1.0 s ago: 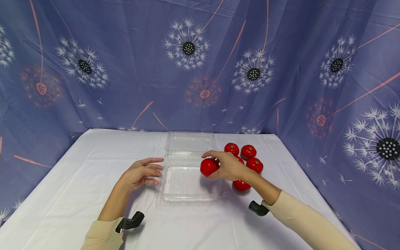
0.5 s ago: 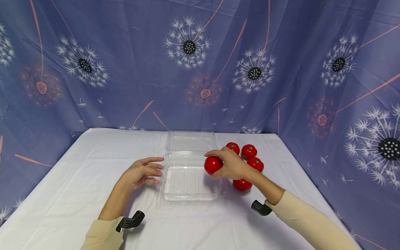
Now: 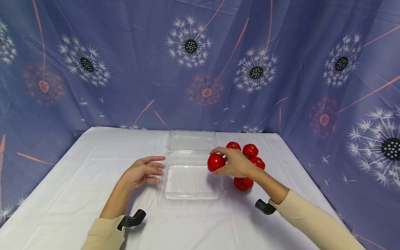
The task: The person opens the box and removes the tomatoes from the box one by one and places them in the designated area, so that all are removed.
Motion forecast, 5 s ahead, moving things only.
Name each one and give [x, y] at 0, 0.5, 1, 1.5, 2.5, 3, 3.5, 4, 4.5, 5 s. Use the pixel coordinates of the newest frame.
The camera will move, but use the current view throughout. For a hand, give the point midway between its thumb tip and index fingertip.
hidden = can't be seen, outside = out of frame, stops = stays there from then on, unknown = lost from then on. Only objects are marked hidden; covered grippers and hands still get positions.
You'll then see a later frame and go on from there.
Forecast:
red tomato: [216, 163] [219, 162] [220, 162] [221, 162] [223, 162] [227, 161] [233, 160] [248, 162] [258, 166] [264, 174]
right hand: [212, 165] [215, 165] [217, 164] [220, 165] [219, 164] [223, 163] [230, 162] [245, 163] [256, 169] [261, 178]

